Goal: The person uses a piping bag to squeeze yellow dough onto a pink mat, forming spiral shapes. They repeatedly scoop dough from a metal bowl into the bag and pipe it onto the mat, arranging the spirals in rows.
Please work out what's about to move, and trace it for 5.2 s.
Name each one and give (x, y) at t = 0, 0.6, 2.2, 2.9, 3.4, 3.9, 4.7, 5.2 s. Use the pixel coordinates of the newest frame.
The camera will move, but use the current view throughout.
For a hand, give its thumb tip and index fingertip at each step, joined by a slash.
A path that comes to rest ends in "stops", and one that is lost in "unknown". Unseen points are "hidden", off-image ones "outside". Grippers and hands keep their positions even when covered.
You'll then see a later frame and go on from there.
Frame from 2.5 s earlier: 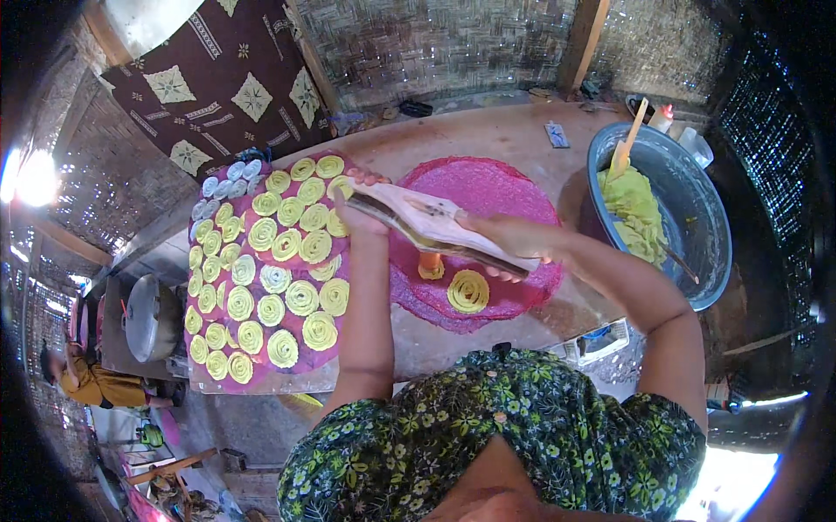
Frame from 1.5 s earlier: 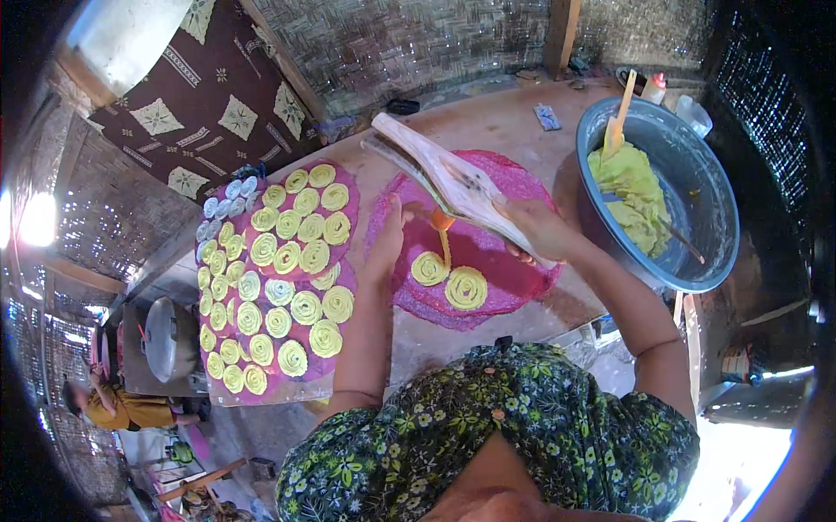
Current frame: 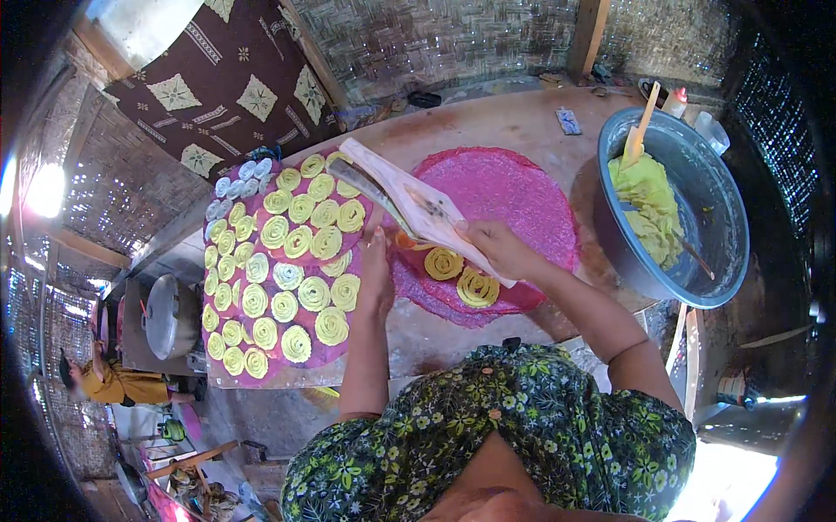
wooden press handle with white plunger: (426, 209) (448, 217) (567, 340) (635, 456) (718, 449) (713, 452) outside outside
wooden press handle with orange barrel: (409, 228) (425, 235) (541, 339) (628, 447) (717, 441) (716, 444) hidden hidden
left hand: (377, 229)/(393, 216) (394, 246)/(406, 241) (471, 262)/(465, 259) (603, 405)/(596, 400) (580, 351)/(570, 350) (706, 400)/(702, 398) (712, 472)/(710, 470) (719, 480)/(717, 479)
right hand: (460, 227)/(457, 249) (478, 238)/(470, 261) (572, 381)/(542, 384) (608, 474)/(595, 472) (705, 458)/(695, 458) (712, 447)/(702, 444) outside/(655, 521) outside

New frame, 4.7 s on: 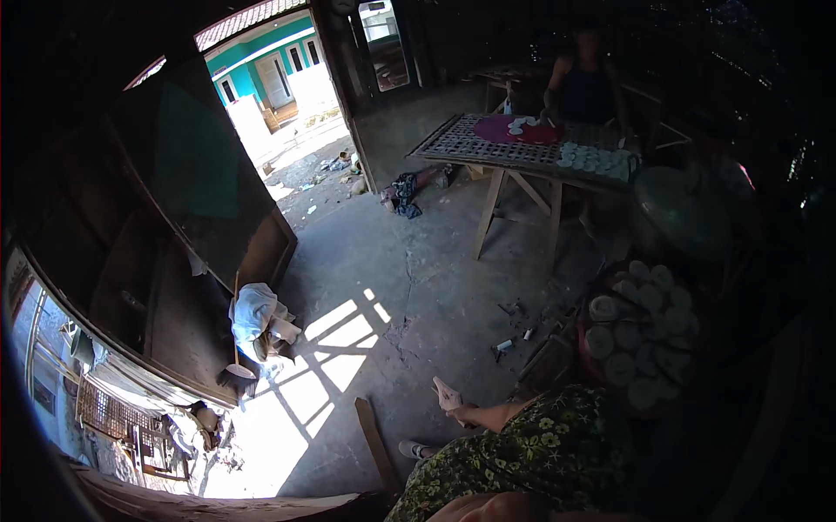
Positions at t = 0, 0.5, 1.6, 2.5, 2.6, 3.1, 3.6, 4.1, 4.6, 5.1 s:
wooden press handle with white plunger: (448, 395) (416, 333) (298, 332) hidden hidden hidden hidden (686, 444) (762, 404) hidden
wooden press handle with orange barrel: hidden hidden (309, 334) hidden hidden hidden hidden (681, 441) (764, 420) hidden
left hand: (375, 479)/(379, 481) (319, 448)/(323, 450) (392, 427)/(399, 428) (495, 445)/(498, 440) (501, 449)/(504, 443) (535, 447)/(533, 441) (592, 473)/(589, 467) (672, 467)/(671, 462) (761, 429)/(760, 429) unknown
right hand: (441, 410)/(454, 410) (413, 348)/(426, 354) (305, 335)/(314, 333) (399, 504)/(398, 494) (408, 511)/(406, 501) outside/(562, 521) (665, 503)/(656, 505) (697, 469)/(690, 473) (774, 416)/(761, 430) unknown

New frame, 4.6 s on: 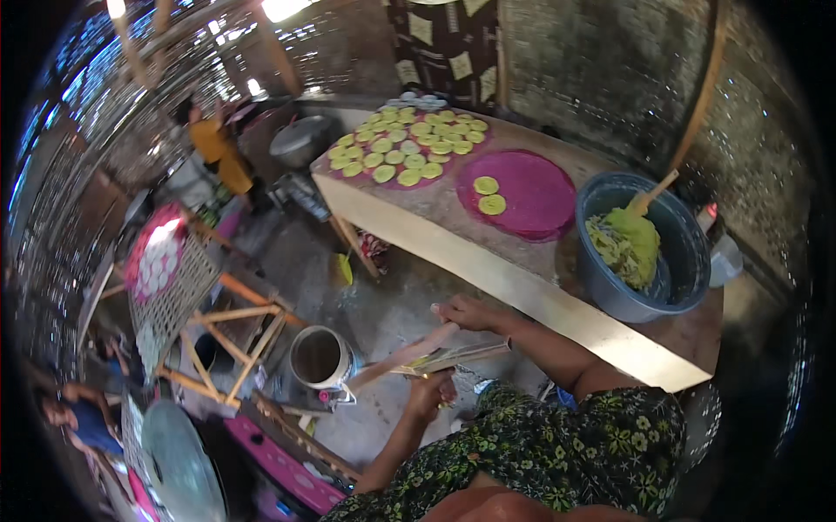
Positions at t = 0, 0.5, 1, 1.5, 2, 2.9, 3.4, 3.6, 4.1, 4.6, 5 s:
wooden press handle with white plunger: (408, 351) (433, 188) (513, 134) (478, 117) (529, 165) (546, 108) (575, 109) (561, 111) (568, 97) (555, 108) (575, 102)
wooden press handle with orange barrel: (438, 361) (382, 165) (395, 134) (448, 86) (501, 138) (586, 149) (620, 158) (613, 144) (619, 125) (614, 118) (622, 148)
knife with brown handle: hidden hidden hidden (620, 242) (644, 258) (645, 206) (638, 149) (633, 159) (640, 121) (656, 142) (642, 157)
left hand: (452, 369)/(451, 374) (398, 237)/(404, 234) (411, 133)/(417, 128) (452, 95)/(459, 90) (519, 144)/(517, 140) (586, 141)/(594, 128) (621, 162)/(636, 145) (620, 149)/(625, 139) (627, 128)/(627, 114) (627, 130)/(628, 115) (629, 143)/(636, 135)
right hand: (436, 311)/(451, 327) (379, 175)/(363, 143) (570, 102)/(576, 103) (621, 244)/(632, 250) (655, 271)/(657, 273) (660, 216)/(660, 216) (646, 171)/(645, 156) (648, 195)/(651, 178) (656, 147)/(659, 133) (672, 174)/(673, 160) (657, 186)/(659, 174)

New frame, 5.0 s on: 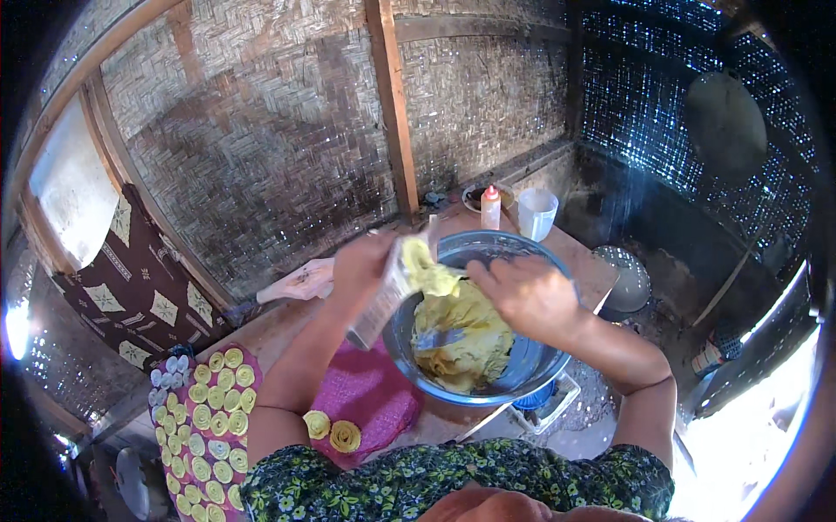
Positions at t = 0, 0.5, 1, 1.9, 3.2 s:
wooden press handle with white plunger: (308, 279) (339, 273) (360, 216) (346, 268) (404, 213)
wooden press handle with orange barrel: (402, 274) (401, 216) (458, 267) (416, 226) (312, 261)
knife with brown handle: (452, 275) (449, 233) (511, 217) (482, 221) (453, 287)
left hand: (405, 261)/(402, 242) (431, 206)/(412, 188) (446, 245)/(441, 236) (434, 216)/(414, 197) (326, 221)/(320, 209)
right hand: (500, 287)/(490, 273) (485, 278)/(477, 245) (525, 259)/(524, 237) (506, 257)/(498, 238) (483, 322)/(467, 303)

